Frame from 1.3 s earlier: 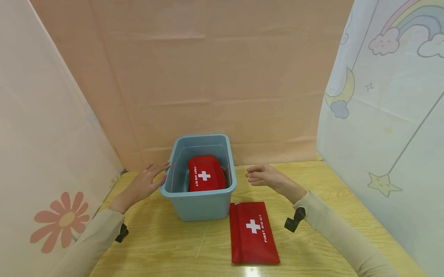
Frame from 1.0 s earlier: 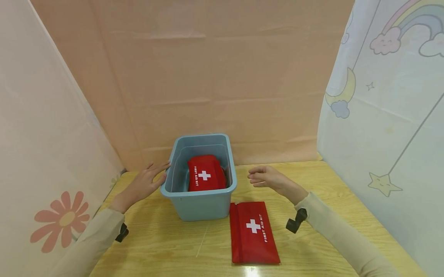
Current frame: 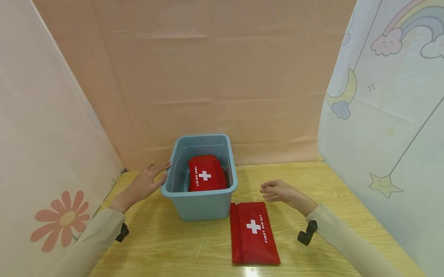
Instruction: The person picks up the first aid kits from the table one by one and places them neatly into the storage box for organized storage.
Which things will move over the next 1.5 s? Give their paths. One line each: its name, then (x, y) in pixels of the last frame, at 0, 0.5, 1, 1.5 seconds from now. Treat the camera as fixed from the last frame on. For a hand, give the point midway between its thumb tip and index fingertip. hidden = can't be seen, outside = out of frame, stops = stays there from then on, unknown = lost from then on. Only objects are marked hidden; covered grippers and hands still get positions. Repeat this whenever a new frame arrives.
right hand: (267, 191) (271, 199) (271, 202) (270, 203)

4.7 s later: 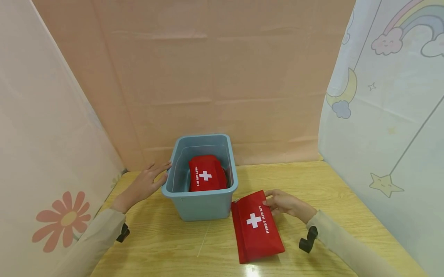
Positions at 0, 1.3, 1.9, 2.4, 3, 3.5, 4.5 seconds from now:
red first aid kit pouch: (257, 226) (261, 211) (260, 206) (262, 199) (262, 193) (263, 188) (265, 179)
right hand: (266, 203) (270, 189) (269, 183) (271, 178) (271, 172) (272, 166) (274, 156)

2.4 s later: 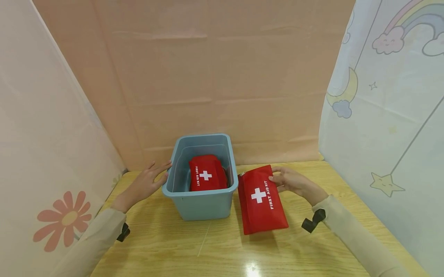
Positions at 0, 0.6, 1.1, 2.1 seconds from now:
red first aid kit pouch: (262, 199) (262, 193) (264, 188) (265, 178)
right hand: (272, 178) (272, 171) (272, 166) (275, 156)

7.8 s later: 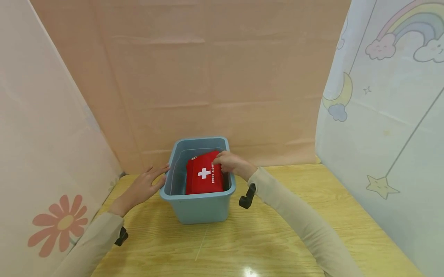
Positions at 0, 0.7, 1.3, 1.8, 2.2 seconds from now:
right hand: (214, 162) (211, 168) (218, 164) (226, 164) (229, 162)

